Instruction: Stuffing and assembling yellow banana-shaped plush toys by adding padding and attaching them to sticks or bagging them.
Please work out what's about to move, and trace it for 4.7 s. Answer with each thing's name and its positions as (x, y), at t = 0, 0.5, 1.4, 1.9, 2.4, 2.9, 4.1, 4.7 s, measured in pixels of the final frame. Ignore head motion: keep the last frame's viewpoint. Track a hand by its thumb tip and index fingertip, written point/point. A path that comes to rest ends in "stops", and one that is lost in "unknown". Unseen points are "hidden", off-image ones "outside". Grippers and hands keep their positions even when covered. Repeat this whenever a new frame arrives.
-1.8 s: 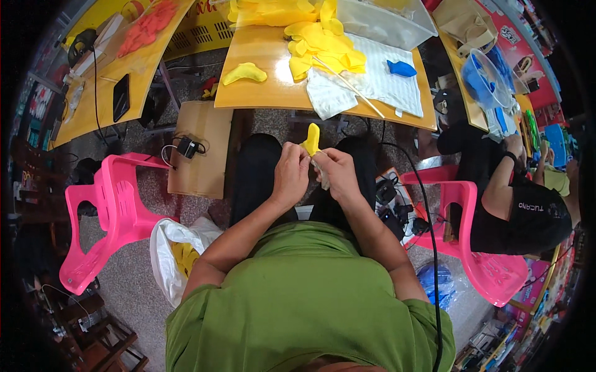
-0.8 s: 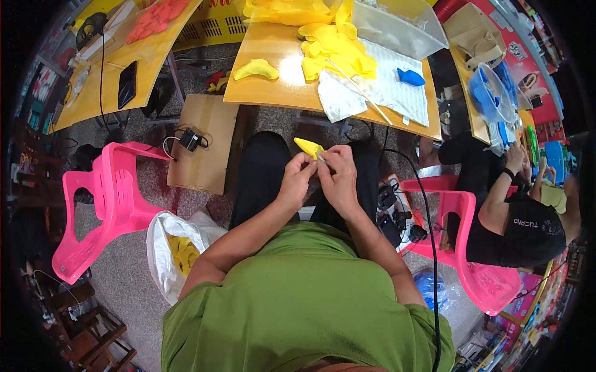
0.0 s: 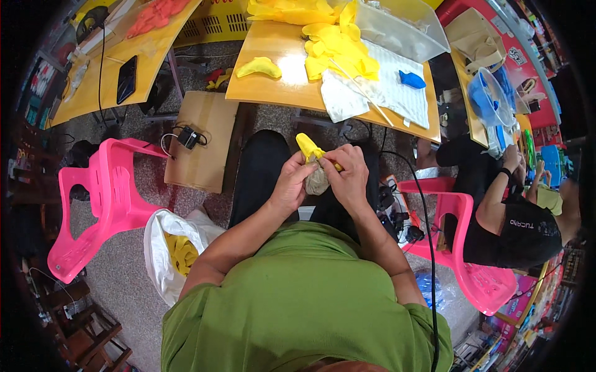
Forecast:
yellow fabric banana shell: (310, 149) (311, 156) (312, 172) (307, 178) (308, 175) (304, 177) (304, 188) (309, 192)
grey-beige stuffing pouch: (317, 179) (311, 187) (306, 194) (303, 194) (303, 195) (293, 182) (291, 188) (296, 195)
left hand: (315, 163)/(318, 154) (307, 161)/(307, 164) (302, 175)/(311, 175) (305, 185)/(304, 186) (307, 178)/(310, 180) (302, 180)/(300, 184) (303, 189)/(300, 192) (306, 195)/(301, 193)
right hand: (325, 160)/(330, 158) (317, 176)/(320, 175) (317, 185)/(320, 185) (310, 194)/(315, 192) (309, 194)/(314, 190) (309, 196)/(309, 194) (310, 181)/(308, 173) (312, 186)/(313, 178)

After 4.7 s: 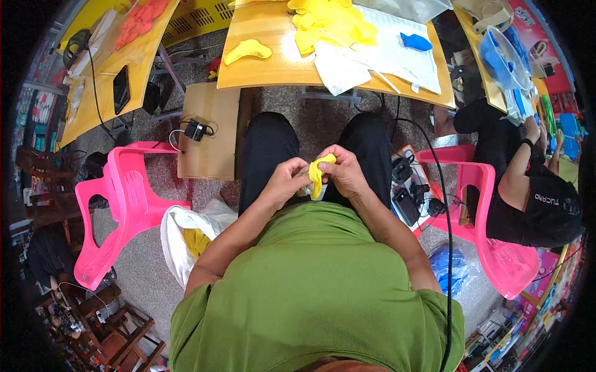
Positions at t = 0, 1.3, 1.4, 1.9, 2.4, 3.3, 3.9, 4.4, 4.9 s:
yellow fabric banana shell: (317, 172) (284, 182) (287, 182) (284, 177) (274, 171) (274, 169) (272, 159) (269, 148) (270, 150)
grey-beige stuffing pouch: (304, 177) (286, 163) (289, 165) (297, 172) (294, 175) (281, 181) (282, 172) (283, 164) (276, 163)
left hand: (314, 175)/(309, 173) (272, 173)/(270, 148) (273, 172)/(272, 152) (281, 176)/(271, 175) (279, 184)/(272, 178) (275, 177)/(272, 177) (277, 165)/(276, 168) (271, 162)/(265, 157) (271, 162)/(267, 160)
right hand: (318, 166)/(319, 157) (291, 159)/(291, 156) (288, 163)/(287, 158) (297, 171)/(295, 167) (298, 171)/(295, 168) (284, 178)/(287, 174) (283, 171)/(283, 168) (281, 155)/(285, 152) (283, 163)/(283, 159)

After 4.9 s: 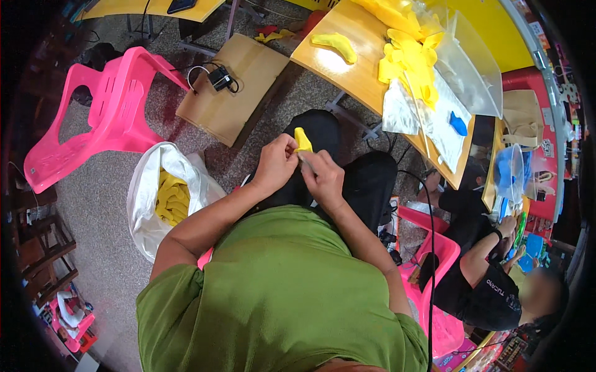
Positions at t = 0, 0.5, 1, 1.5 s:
grey-beige stuffing pouch: (302, 156) (305, 151) (308, 146) (305, 152)
right hand: (308, 160)/(311, 157) (309, 151)/(311, 151) (304, 154)/(305, 150) (308, 161)/(308, 143)

